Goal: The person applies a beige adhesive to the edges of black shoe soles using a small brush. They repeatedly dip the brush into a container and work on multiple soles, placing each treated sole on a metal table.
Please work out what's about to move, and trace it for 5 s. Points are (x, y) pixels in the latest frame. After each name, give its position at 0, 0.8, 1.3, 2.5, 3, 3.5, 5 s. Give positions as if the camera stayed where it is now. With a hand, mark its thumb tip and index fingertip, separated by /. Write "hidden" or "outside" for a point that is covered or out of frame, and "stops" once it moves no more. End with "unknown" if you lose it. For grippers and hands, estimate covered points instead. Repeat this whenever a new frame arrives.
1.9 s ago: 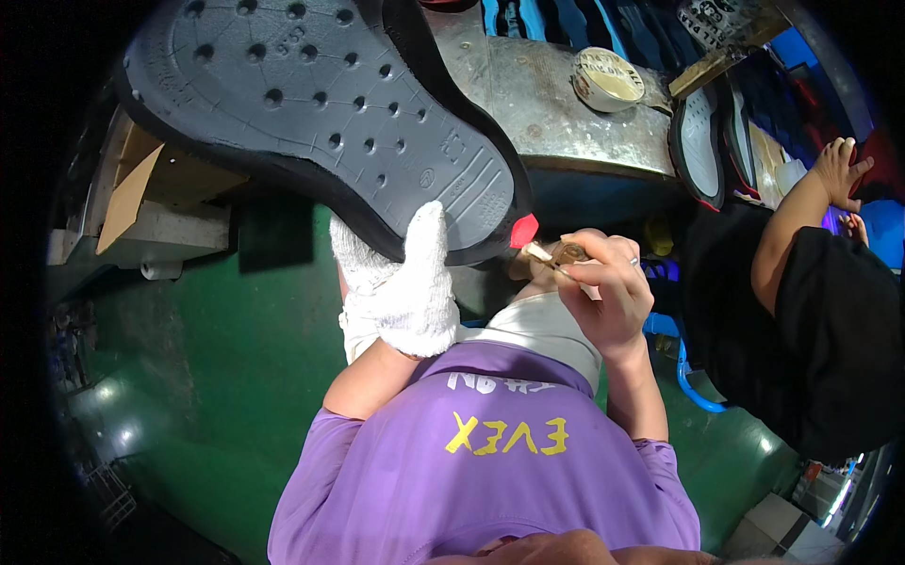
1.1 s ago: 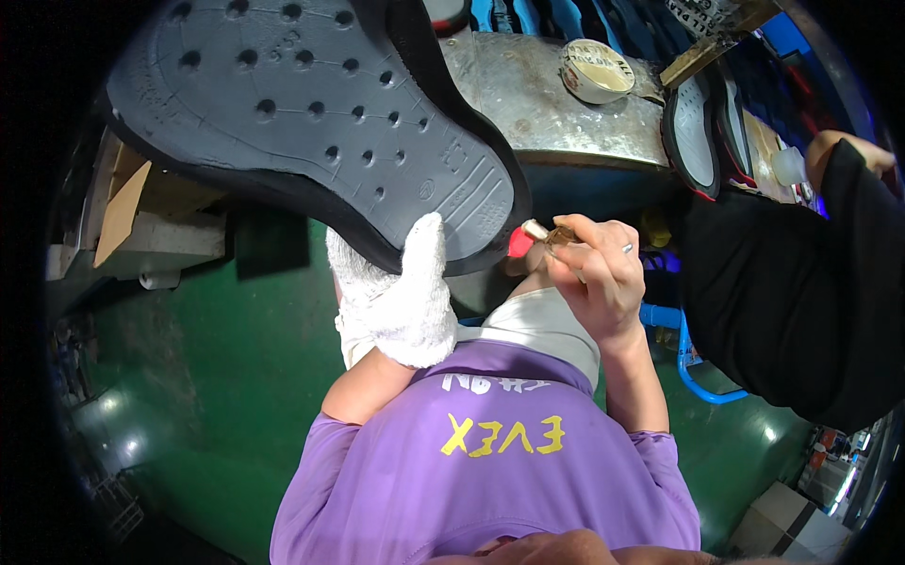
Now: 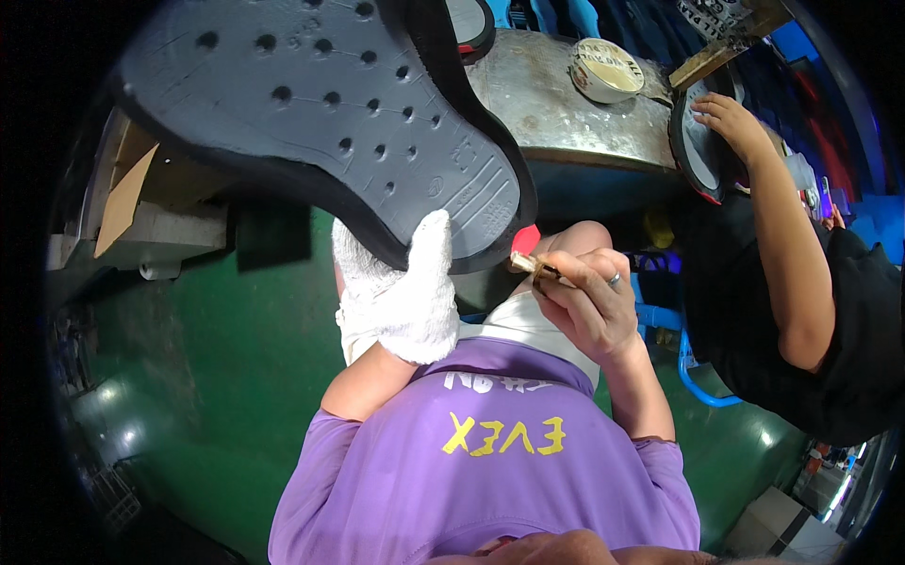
small adhesive brush: (537, 268) (580, 236) (541, 269) (548, 270) (563, 250) (551, 271) (538, 267)
black and gray shoe sole: (332, 120) (323, 122) (328, 117) (323, 124) (334, 132) (376, 112) (723, 130)
left hand: (428, 221)/(363, 191) (428, 228)/(359, 190) (426, 225)/(354, 191) (419, 227)/(351, 195) (429, 238)/(361, 199) (451, 226)/(383, 191) (712, 147)/(696, 115)
right hand: (542, 289)/(546, 284) (577, 254)/(595, 254) (546, 289)/(555, 287) (549, 284)/(561, 287) (561, 271)/(573, 268) (555, 289)/(563, 288) (544, 268)/(552, 271)

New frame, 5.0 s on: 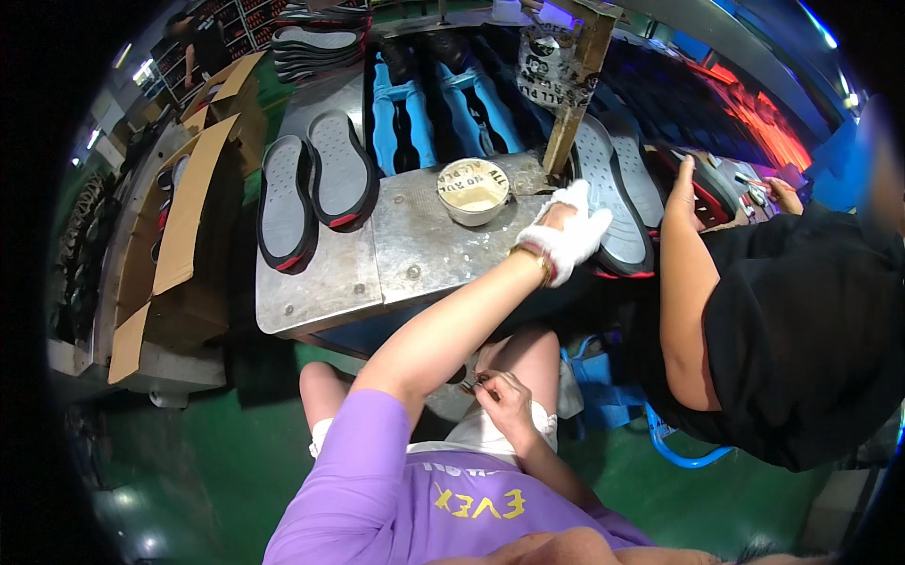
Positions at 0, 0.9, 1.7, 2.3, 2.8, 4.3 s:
small adhesive brush: (474, 387) (488, 273) (478, 182) (490, 187) (396, 333) (405, 367)
black and gray shoe sole: (608, 195) (580, 212) stops
black and gray shoe sole: (339, 167) (331, 296) (356, 293) (353, 293) (254, 266) (255, 283)
left hand: (605, 218)/(586, 189) (314, 385)/(303, 351) (328, 340)/(355, 321) (358, 348)/(367, 314) (340, 332)/(317, 308) (341, 347)/(323, 324)
right hand: (479, 387)/(488, 388) (501, 282)/(507, 278) (485, 191)/(487, 185) (500, 185)/(507, 181) (408, 338)/(408, 332) (420, 377)/(411, 370)

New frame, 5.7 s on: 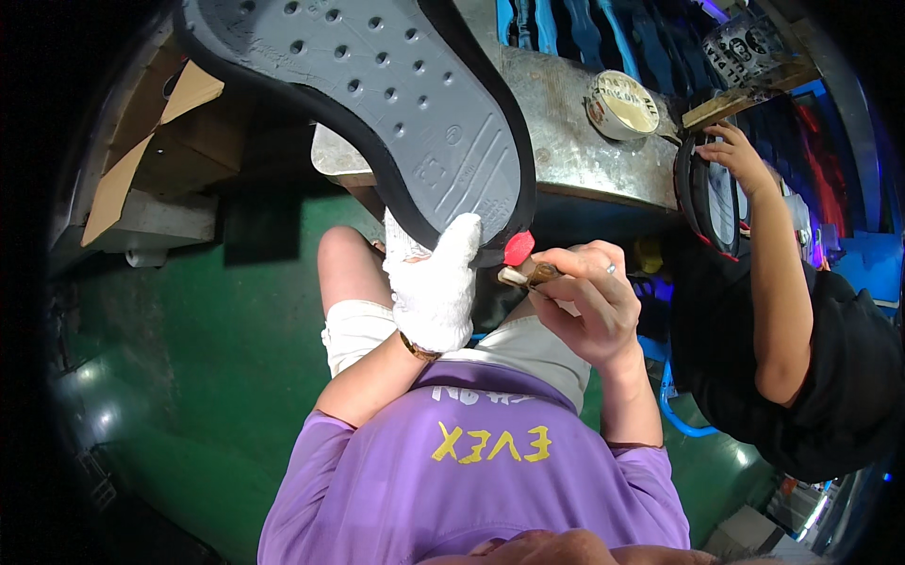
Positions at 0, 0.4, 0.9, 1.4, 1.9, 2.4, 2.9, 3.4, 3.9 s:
small adhesive brush: (526, 275) (566, 300) (571, 304) (611, 274) (559, 274) (527, 275) (527, 274) (533, 261) (498, 269)
black and gray shoe sole: (389, 99) (412, 84) (428, 75) (433, 88) (663, 226) (708, 163) (700, 179) stops
black and gray shoe sole: (385, 32) (385, 32) (385, 32) (385, 32) (385, 32) (385, 32) (373, 42) (285, 89) (313, 87)
left hand: (471, 216)/(443, 178) (479, 201)/(463, 171) (508, 244)/(472, 194) (506, 243)/(472, 187) (628, 279)/(634, 251) (713, 213)/(722, 191) (352, 61)/(333, 74) (332, 172)/(272, 152) (448, 245)/(369, 187)
right hand: (538, 293)/(549, 290) (575, 301)/(586, 303) (572, 314)/(594, 318) (614, 284)/(625, 290) (547, 282)/(561, 266) (539, 275)/(543, 275) (537, 266)/(538, 265) (551, 260)/(552, 257) (507, 274)/(524, 274)

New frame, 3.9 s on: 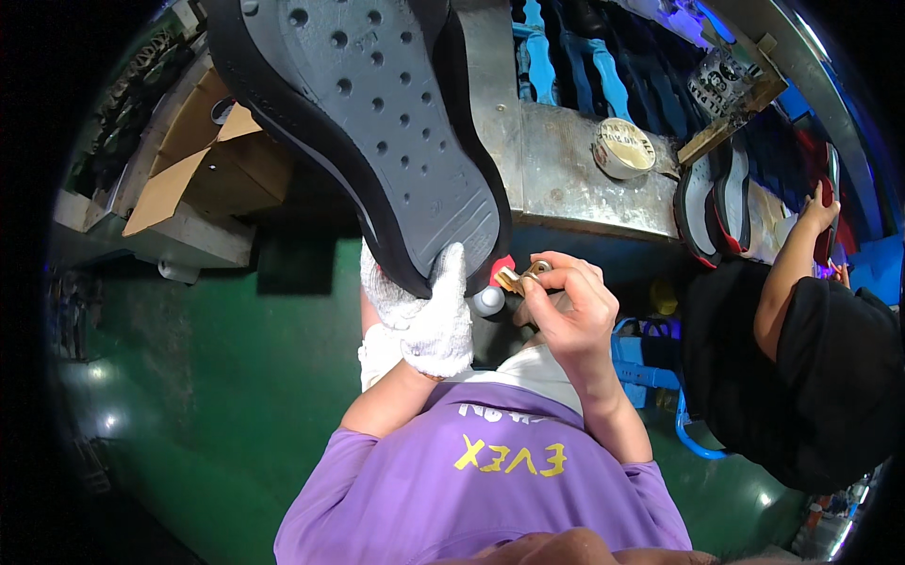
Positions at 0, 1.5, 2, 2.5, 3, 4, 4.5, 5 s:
small adhesive brush: (520, 280) (539, 295) (526, 316) (560, 287) (530, 304) (559, 293) (533, 311) (561, 290)
black and gray shoe sole: (382, 127) (399, 147) (404, 151) (402, 152) (407, 157) stops
left hand: (481, 258)/(421, 208) (465, 254)/(390, 218) (470, 257)/(395, 217) (471, 262)/(392, 228) (468, 266)/(395, 227) (463, 269)/(390, 228) (467, 272)/(383, 236) (469, 270)/(390, 229)
right hand: (528, 285)/(541, 284) (539, 313)/(553, 308) (534, 329)/(541, 327) (556, 304)/(569, 300) (531, 323)/(539, 319) (557, 311)/(569, 309) (535, 328)/(545, 322) (558, 305)/(572, 303)

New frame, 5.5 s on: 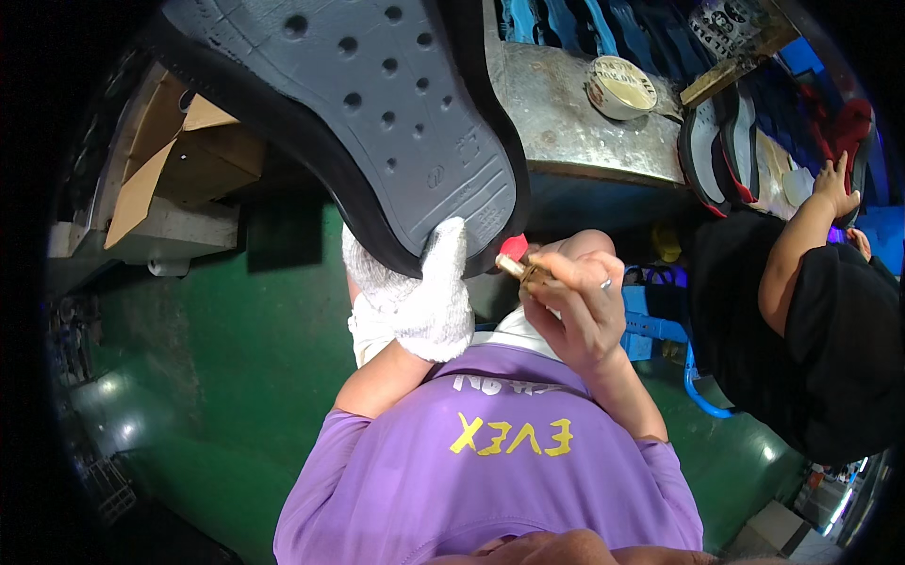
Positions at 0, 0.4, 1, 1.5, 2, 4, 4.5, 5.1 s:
small adhesive brush: (526, 273) (532, 274) (534, 283) (582, 275) hidden (545, 266) (549, 262) (537, 269)
black and gray shoe sole: (375, 110) (363, 109) (385, 104) (601, 89) (737, 217) hidden (727, 144) (727, 144)
left hand: (479, 230)/(393, 177) (449, 229)/(360, 197) (454, 225)/(373, 190) (561, 225)/(503, 164) (682, 225)/(681, 192) (477, 241)/(481, 246) (486, 236)/(487, 240) (495, 247)/(498, 247)
right hand: (529, 289)/(539, 290) (535, 292)/(546, 289) (535, 303)/(545, 301) (580, 282)/(582, 284) (553, 261)/(557, 255) (552, 253)/(553, 257) (551, 250)/(554, 253) (546, 256)/(550, 259)

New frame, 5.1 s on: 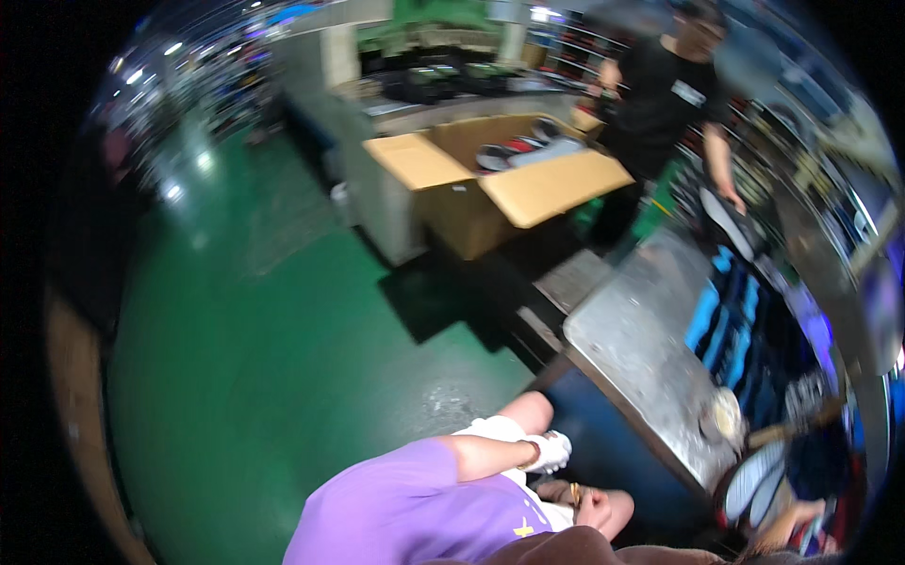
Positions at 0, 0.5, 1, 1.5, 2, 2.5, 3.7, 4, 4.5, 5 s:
small adhesive brush: (575, 496) (575, 495) (568, 490) (569, 484) (572, 493) (571, 491) (560, 484) stops
left hand: (567, 461)/(568, 462) (562, 462)/(560, 464) (549, 459)/(550, 457) (543, 453)/(546, 451) (544, 458)/(544, 457) (546, 462)/(545, 461) (550, 464)/(546, 463) (542, 457)/(544, 455) stops
right hand: (588, 492)/(589, 496) (583, 492)/(584, 496) (580, 487)/(580, 491) (578, 484)/(579, 487) (578, 487)/(579, 490) (580, 490)/(580, 493) (572, 480)/(572, 485) stops

